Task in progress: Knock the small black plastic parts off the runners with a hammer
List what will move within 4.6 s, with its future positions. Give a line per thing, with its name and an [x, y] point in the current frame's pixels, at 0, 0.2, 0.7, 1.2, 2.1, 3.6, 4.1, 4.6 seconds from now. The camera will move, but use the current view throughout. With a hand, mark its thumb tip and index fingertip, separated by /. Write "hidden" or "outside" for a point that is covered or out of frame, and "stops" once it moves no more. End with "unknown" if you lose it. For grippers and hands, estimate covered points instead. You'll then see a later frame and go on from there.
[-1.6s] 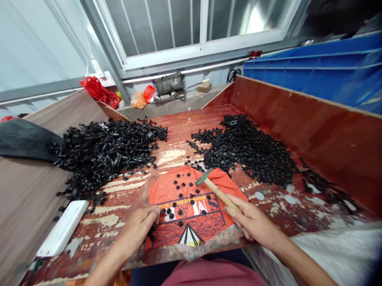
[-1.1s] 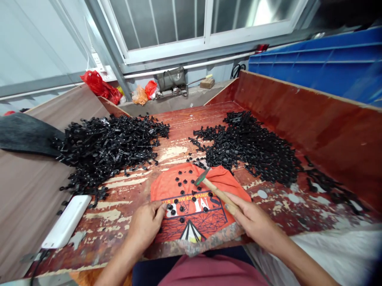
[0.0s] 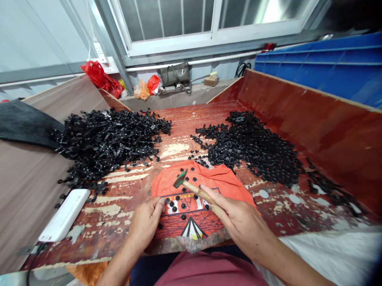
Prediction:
wooden-handled hammer with green head: [206, 197] [208, 199] [206, 203] [205, 205] [211, 197] [217, 213] [216, 217] [217, 219]
left hand: [163, 199]/[162, 214] [164, 200]/[162, 215] [166, 200]/[163, 216] [167, 202]/[163, 217] [166, 209]/[165, 203] [175, 206]/[165, 203] stops
right hand: [214, 205]/[200, 185] [216, 207]/[204, 187] [215, 211]/[200, 193] [214, 215]/[198, 194] [218, 202]/[203, 184] [228, 221]/[212, 202] [228, 226]/[210, 205] [227, 225]/[208, 207]

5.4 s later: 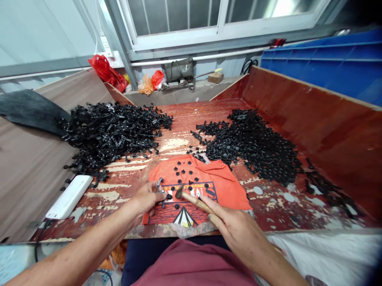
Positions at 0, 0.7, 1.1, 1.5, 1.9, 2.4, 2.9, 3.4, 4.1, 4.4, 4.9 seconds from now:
wooden-handled hammer with green head: [204, 207] [194, 206] [193, 206] [210, 200] [208, 201] [204, 195] [202, 192] [196, 195] [194, 194] [192, 196] [205, 182]
black plastic runner strips: [161, 191] [161, 191] [160, 193] [156, 184] [164, 181] [164, 182] [165, 183] [164, 183] [162, 186] [158, 188] [151, 172]
left hand: [169, 194]/[162, 191] [165, 195]/[162, 189] [163, 202]/[166, 194] [166, 184]/[158, 187] [174, 183]/[166, 182] [174, 184]/[167, 183] [171, 182]/[167, 184] [170, 182]/[167, 184] [165, 181]/[167, 181] [148, 189]/[156, 193] [145, 179]/[151, 181]
right hand: [213, 214]/[198, 195] [202, 216]/[187, 196] [202, 214]/[187, 193] [218, 208]/[205, 189] [217, 210]/[204, 190] [213, 204]/[199, 184] [208, 198]/[195, 179] [205, 204]/[191, 186] [199, 203]/[186, 185] [199, 202]/[186, 185] [213, 189]/[200, 171]

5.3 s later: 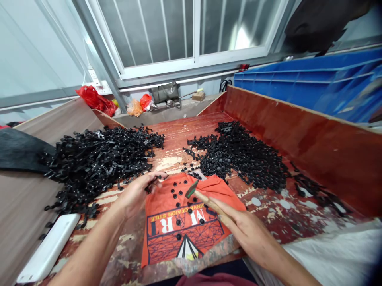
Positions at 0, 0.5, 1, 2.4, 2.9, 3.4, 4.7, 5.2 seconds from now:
wooden-handled hammer with green head: [214, 207] [209, 200] [201, 191] [227, 197] [229, 197] [228, 199] [226, 203] [225, 202]
black plastic runner strips: [152, 184] [168, 188] [166, 191] hidden hidden hidden hidden hidden
black plastic runner strips: hidden hidden hidden hidden [203, 148] [201, 144] [157, 191] [170, 186]
left hand: [157, 176]/[165, 177] [172, 184]/[166, 185] [171, 186]/[166, 188] unknown
right hand: [220, 213]/[207, 194] [216, 206]/[204, 189] [208, 198]/[194, 180] [231, 203]/[218, 185] [237, 212]/[222, 193] [237, 213]/[223, 200] [229, 212]/[220, 203] [229, 211]/[219, 200]

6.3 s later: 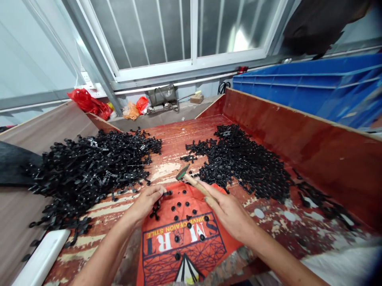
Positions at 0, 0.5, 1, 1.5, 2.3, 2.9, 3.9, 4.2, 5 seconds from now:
wooden-handled hammer with green head: [205, 191] [189, 194] [189, 189] [167, 191] [211, 206] [209, 214] [200, 212] [194, 216] [196, 214]
black plastic runner strips: [159, 204] [171, 208] [178, 218] [186, 206] [162, 210] [167, 207] [167, 213] stops
left hand: [164, 191]/[165, 196] [184, 217]/[167, 174] [176, 211]/[182, 190] [179, 226]/[182, 226] [166, 204]/[166, 207] [174, 207]/[168, 204] stops
right hand: [208, 199]/[199, 182] [176, 201]/[177, 192] [179, 199]/[176, 188] [170, 202]/[163, 195] [214, 221]/[208, 216] [215, 229]/[204, 214] [211, 221]/[190, 201] [207, 225]/[191, 205] [202, 219]/[184, 200]

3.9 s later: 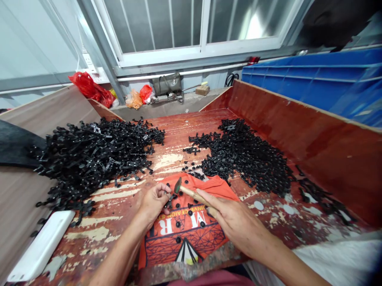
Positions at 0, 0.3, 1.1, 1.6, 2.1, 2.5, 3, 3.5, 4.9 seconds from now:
wooden-handled hammer with green head: [203, 200] [196, 203] [198, 202] [215, 194] [217, 202] [215, 202] [210, 193] [212, 191] [206, 199]
black plastic runner strips: [169, 199] [169, 200] [170, 199] [172, 186] [177, 191] [176, 192] stops
left hand: [176, 193]/[170, 192] [176, 193]/[170, 193] [175, 194]/[169, 194] [177, 188]/[168, 181] [181, 187]/[171, 184] stops
right hand: [213, 209]/[193, 189] [208, 212]/[193, 193] [204, 207]/[187, 188] [222, 200]/[209, 181] [222, 207]/[210, 189] [221, 209]/[207, 188] [216, 204]/[200, 184] [220, 201]/[207, 179] [213, 206]/[199, 187]

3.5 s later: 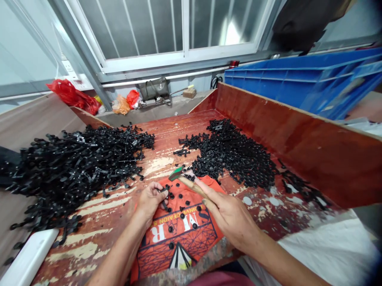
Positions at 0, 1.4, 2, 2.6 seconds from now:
wooden-handled hammer with green head: [201, 191] [195, 200] stops
left hand: [171, 190]/[161, 190] [169, 189]/[160, 190] [164, 190]/[165, 185] [166, 192]/[170, 195]
right hand: [208, 200]/[195, 179] [203, 206]/[189, 188] [201, 207]/[186, 189] [200, 207]/[187, 190]

